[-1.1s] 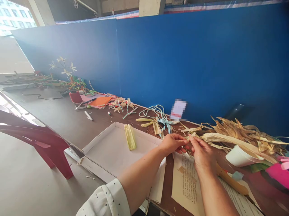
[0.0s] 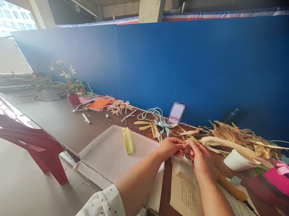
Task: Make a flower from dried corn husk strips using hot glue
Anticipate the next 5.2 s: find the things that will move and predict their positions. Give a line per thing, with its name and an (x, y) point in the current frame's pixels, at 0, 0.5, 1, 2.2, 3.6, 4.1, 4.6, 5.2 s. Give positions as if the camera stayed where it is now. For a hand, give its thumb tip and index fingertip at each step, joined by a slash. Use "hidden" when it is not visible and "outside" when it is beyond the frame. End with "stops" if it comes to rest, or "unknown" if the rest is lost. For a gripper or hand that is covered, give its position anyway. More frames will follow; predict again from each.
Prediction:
yellow hot glue gun: (226, 184) (226, 184) (218, 176) (206, 149) (198, 150) stops
small corn husk flower in progress: (188, 143) (188, 140) (188, 140) (183, 134) stops
left hand: (189, 145)/(187, 145) (188, 142)/(185, 143) (188, 141)/(185, 143) (181, 133)/(182, 137) stops
right hand: (190, 140)/(188, 139) (237, 147)/(242, 145) (229, 183)/(219, 167) (200, 152)/(200, 148) (195, 154)/(197, 152) (194, 155)/(198, 155) stops

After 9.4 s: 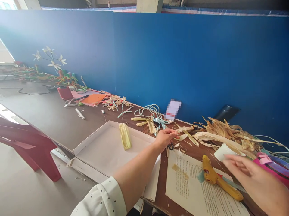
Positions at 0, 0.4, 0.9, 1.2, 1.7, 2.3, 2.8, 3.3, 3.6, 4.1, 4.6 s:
small corn husk flower in progress: (181, 130) (180, 130) (180, 131) (181, 131) (181, 135) stops
right hand: (222, 161)/(227, 158) (183, 129)/(183, 129) (183, 130)/(182, 129) stops

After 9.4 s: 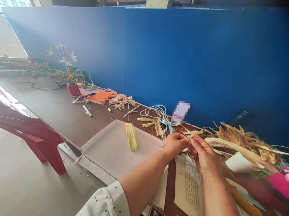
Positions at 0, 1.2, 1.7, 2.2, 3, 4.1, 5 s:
small corn husk flower in progress: (191, 136) (193, 137) (195, 138) (195, 140) (196, 138) (186, 132) (186, 130)
left hand: (191, 138)/(187, 141) (192, 137)/(189, 139) (196, 142)/(192, 144) (197, 144)/(193, 144) (196, 142)/(192, 143) (187, 132)/(184, 135) (188, 132)/(185, 135)
right hand: (191, 140)/(193, 133) (199, 137)/(199, 133) (198, 136)/(195, 140) (197, 137)/(197, 139) (201, 136)/(198, 139) (195, 154)/(193, 144) (192, 150)/(191, 143)

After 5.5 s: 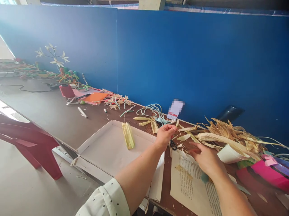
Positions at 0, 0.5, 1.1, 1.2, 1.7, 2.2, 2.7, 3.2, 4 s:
small corn husk flower in progress: (177, 125) (178, 125) (181, 129) (182, 129) (181, 129) (181, 131) (182, 129) (183, 130) (186, 133)
left hand: (179, 126)/(177, 129) (180, 127)/(177, 130) (181, 130)/(178, 132) (181, 130)/(178, 132) (180, 130)/(177, 132) (183, 133)/(179, 134) (182, 131)/(178, 133) (185, 133)/(180, 135) (187, 137)/(182, 138)
right hand: (189, 150)/(190, 145) (190, 150)/(190, 151) (190, 138)/(188, 136) (189, 137)/(188, 135) (185, 140)/(186, 132) (183, 142)/(181, 142) (187, 139)/(187, 138) (190, 137)/(191, 137) (190, 137)/(191, 137)

